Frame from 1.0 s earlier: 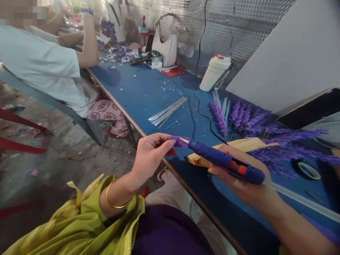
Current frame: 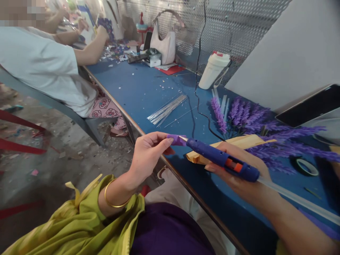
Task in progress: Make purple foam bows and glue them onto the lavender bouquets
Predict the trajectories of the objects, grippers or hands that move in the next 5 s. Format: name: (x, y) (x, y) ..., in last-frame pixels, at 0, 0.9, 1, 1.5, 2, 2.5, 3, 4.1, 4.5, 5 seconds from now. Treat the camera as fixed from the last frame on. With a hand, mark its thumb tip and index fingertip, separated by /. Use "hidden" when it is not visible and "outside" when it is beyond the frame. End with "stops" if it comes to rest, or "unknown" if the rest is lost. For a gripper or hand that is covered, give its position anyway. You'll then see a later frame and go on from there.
blue hot glue gun: (223, 159) (219, 163) (218, 163) (218, 165) (215, 165) (215, 164) (229, 126) (193, 126) stops
small purple foam bow: (176, 140) (176, 139) (176, 139) (175, 138) (175, 139) (175, 139) (168, 137) outside outside outside
left hand: (174, 138)/(175, 140) (174, 138)/(174, 140) (173, 138)/(173, 140) (172, 137)/(172, 139) (171, 137)/(171, 139) (171, 137)/(171, 140) (165, 136)/(164, 138) (326, 253)/(295, 242) outside outside
right hand: (203, 163)/(206, 158) (202, 167)/(206, 164) (201, 168)/(206, 165) (200, 169)/(205, 166) (198, 169)/(205, 167) (199, 168)/(204, 165) (217, 129)/(215, 138) outside outside outside

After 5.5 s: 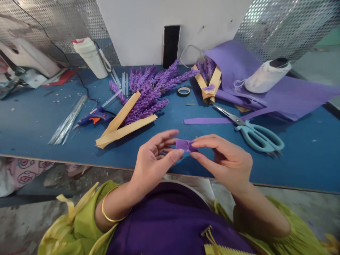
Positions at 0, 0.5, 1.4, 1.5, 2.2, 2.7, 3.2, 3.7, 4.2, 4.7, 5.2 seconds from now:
small purple foam bow: (186, 146) (185, 153) (186, 156) (186, 157) (184, 162) (184, 165) stops
left hand: (184, 150)/(180, 137) (185, 161)/(182, 151) (177, 157)/(182, 155) (179, 158)/(181, 155) (182, 158)/(182, 160) (183, 163)/(183, 168) (185, 165)/(185, 171) (182, 169)/(184, 164) (182, 167)/(184, 169) (181, 167)/(181, 160) (181, 168)/(182, 160)
right hand: (192, 152)/(191, 149) (191, 157)/(190, 154) (187, 164)/(189, 157) (188, 164)/(189, 158) (191, 166)/(190, 166) (190, 165)/(189, 167) (191, 167)/(190, 169) (192, 167)/(192, 170) (193, 169)/(192, 173) (192, 169)/(194, 168) (193, 169)/(191, 171)

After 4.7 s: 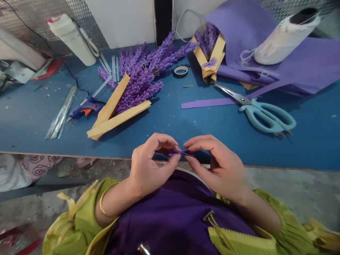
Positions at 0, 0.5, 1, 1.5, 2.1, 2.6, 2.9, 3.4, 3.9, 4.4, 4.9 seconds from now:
small purple foam bow: (181, 152) (181, 153) (182, 156) (182, 158) (183, 159) (181, 159) (182, 158) (180, 159) (179, 160) (179, 162) (178, 164)
left hand: (177, 154)/(176, 147) (177, 155)/(177, 146) (179, 155)/(182, 158) (182, 155)/(183, 161) (185, 160)/(183, 160) (182, 166)/(182, 162) (180, 162)/(182, 161) (181, 165)/(181, 163) (181, 166)/(178, 162) (179, 156)/(178, 163) (179, 159)/(180, 166)
right hand: (188, 155)/(189, 154) (189, 155)/(187, 157) (191, 156)/(188, 159) (190, 159)/(188, 162) (192, 162)/(186, 166) (190, 162)/(187, 164) (187, 158)/(186, 159) (187, 161)/(182, 160) (187, 161)/(183, 164) stops

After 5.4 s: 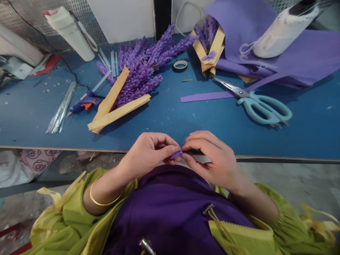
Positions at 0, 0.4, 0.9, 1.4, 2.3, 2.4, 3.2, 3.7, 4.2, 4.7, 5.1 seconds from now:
small purple foam bow: (178, 153) (178, 152) (178, 146) (179, 149) (176, 144) (177, 145) (175, 144) (176, 145) (179, 144) (180, 144) (181, 143)
left hand: (181, 148)/(181, 153) (182, 148)/(179, 147) (185, 149)/(180, 151) (179, 150)/(180, 151) (181, 144)/(179, 148) (181, 144)/(179, 149) (180, 146)/(178, 148) (182, 147)/(181, 151) (186, 151)/(181, 141) (184, 144)/(181, 144) (181, 140)/(178, 143)
right hand: (185, 152)/(183, 151) (186, 154)/(183, 154) (188, 148)/(183, 154) (186, 149)/(182, 152) (186, 147)/(180, 147) (185, 147)/(181, 148) (184, 146)/(180, 147) (186, 148)/(181, 148) (188, 147)/(186, 146) (187, 147)/(184, 146) (186, 147)/(183, 144)

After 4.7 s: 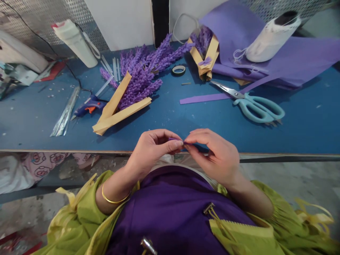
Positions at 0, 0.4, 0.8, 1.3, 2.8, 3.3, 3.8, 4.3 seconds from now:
small purple foam bow: (181, 142) (182, 141) (182, 140) (179, 141) (168, 140) (159, 138) (164, 146) (170, 147)
left hand: (184, 142)/(182, 143) (182, 139)/(179, 142) (182, 140)/(180, 142) (176, 136)/(174, 139) (163, 136)/(169, 145) (159, 139)/(159, 142) (160, 142)/(164, 145) (169, 144)/(169, 148)
right hand: (188, 145)/(184, 144) (187, 145)/(184, 142) (185, 141)/(183, 142) (179, 144)/(179, 137) (168, 141)/(170, 144) (171, 141)/(170, 135) (173, 145)/(170, 148) (178, 149)/(169, 152)

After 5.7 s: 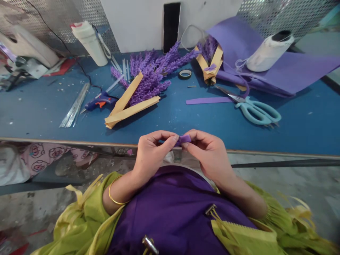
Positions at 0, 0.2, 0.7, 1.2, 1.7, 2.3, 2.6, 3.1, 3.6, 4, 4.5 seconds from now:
small purple foam bow: (182, 140) (182, 143) (185, 141) (186, 141) (185, 144) (184, 143) (186, 141) (186, 142) (186, 147) (181, 148) (178, 151)
left hand: (178, 137)/(179, 140) (180, 138)/(180, 143) (181, 139)/(182, 141) (180, 141)/(185, 144) (179, 144)/(183, 146) (182, 150)/(183, 149) (180, 147)/(184, 148) (180, 147)/(183, 149) (178, 150)/(184, 149) (179, 149)/(180, 151) (175, 146)/(177, 150)
right hand: (180, 143)/(181, 143) (180, 147)/(182, 148) (182, 144)/(185, 148) (184, 143)/(187, 147) (184, 143)/(187, 147) (183, 143)/(186, 150) (185, 142)/(187, 151) (188, 145)/(185, 139) (183, 149)/(183, 144) (183, 150)/(181, 149) (182, 151)/(180, 152)

